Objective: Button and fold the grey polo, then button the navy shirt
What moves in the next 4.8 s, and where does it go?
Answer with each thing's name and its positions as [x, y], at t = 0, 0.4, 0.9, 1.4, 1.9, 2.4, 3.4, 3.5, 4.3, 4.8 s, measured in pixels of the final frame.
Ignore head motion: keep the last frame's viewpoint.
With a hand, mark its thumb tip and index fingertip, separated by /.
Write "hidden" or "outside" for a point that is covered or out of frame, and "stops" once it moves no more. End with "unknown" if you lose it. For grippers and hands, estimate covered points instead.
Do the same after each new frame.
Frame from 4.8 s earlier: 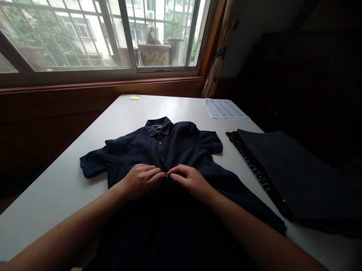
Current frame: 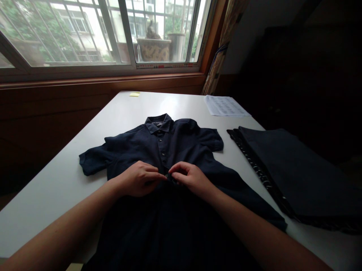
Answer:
left hand: [157, 180]/[167, 180] [157, 177]/[166, 176] [157, 174]/[166, 172] [158, 177]/[167, 175] [157, 177]/[166, 176] [157, 177]/[166, 176] [156, 175]/[166, 174] [156, 174]/[165, 173] [159, 172]/[167, 166] [159, 170]/[165, 166]

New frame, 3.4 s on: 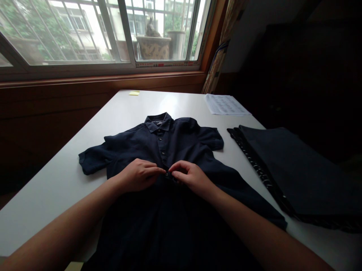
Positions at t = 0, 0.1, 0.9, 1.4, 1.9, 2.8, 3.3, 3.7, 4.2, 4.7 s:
left hand: [156, 174]/[165, 173] [156, 173]/[165, 172] [159, 171]/[167, 165] [159, 168]/[165, 165] [159, 167]/[165, 164] [155, 160]/[159, 159] [155, 160]/[160, 159] [155, 161]/[160, 160] [152, 180]/[152, 182] [150, 195]/[161, 196]
right hand: [173, 174]/[169, 173] [173, 174]/[169, 172] [172, 173]/[169, 173] [172, 175]/[169, 175] [168, 185]/[171, 180] [199, 175]/[190, 173] [219, 175]/[214, 172] stops

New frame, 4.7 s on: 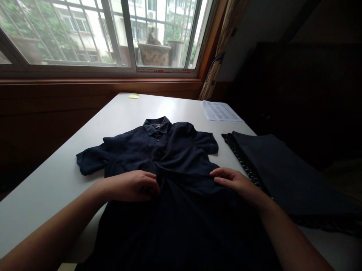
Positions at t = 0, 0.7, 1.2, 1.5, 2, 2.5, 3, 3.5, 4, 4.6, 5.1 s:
left hand: [148, 196]/[158, 197] [154, 193]/[159, 195] [159, 192]/[159, 195] [163, 197]/[162, 200] [167, 199]/[166, 200] [168, 203]/[176, 202] [169, 212]/[177, 211] [166, 206]/[172, 207] [167, 204]/[172, 206] [168, 203]/[169, 203] [169, 200]/[167, 201]
right hand: [214, 179]/[210, 176] [214, 179]/[210, 176] [214, 179]/[210, 176] [213, 179]/[208, 177] [211, 180]/[206, 178] [191, 182]/[185, 179] [189, 182]/[187, 177] stops

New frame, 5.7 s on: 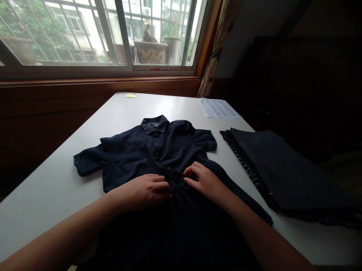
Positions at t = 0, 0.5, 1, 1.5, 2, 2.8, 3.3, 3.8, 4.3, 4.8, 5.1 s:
right hand: [186, 179]/[185, 177] [186, 179]/[187, 178] [186, 177]/[185, 179] [185, 180]/[184, 179] [187, 181]/[186, 182] [177, 188]/[176, 184] [173, 192]/[175, 189] [172, 191]/[174, 189] [175, 190]/[175, 188] [173, 192]/[174, 186] [172, 197]/[173, 189]

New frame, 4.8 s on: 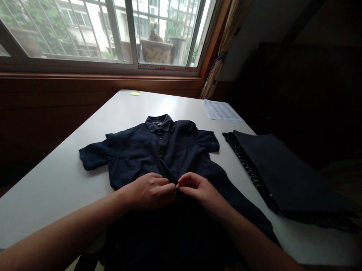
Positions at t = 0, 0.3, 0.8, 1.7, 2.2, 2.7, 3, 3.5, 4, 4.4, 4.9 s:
left hand: [174, 194]/[167, 195] [174, 194]/[166, 196] [174, 196]/[166, 197] [174, 196]/[167, 197] [173, 195]/[171, 193] [173, 195]/[171, 193] [173, 194]/[171, 193] [172, 194]/[168, 193] [171, 191]/[168, 191] [171, 189]/[172, 187] [170, 190]/[169, 190]
right hand: [179, 189]/[179, 184] [177, 193]/[178, 187] [179, 187]/[179, 183] [178, 191]/[178, 187] [178, 194]/[178, 186] [177, 195]/[178, 185] [177, 194]/[178, 186] [182, 190]/[179, 190] [178, 198]/[175, 192] [179, 195]/[175, 191] [179, 195]/[175, 191]

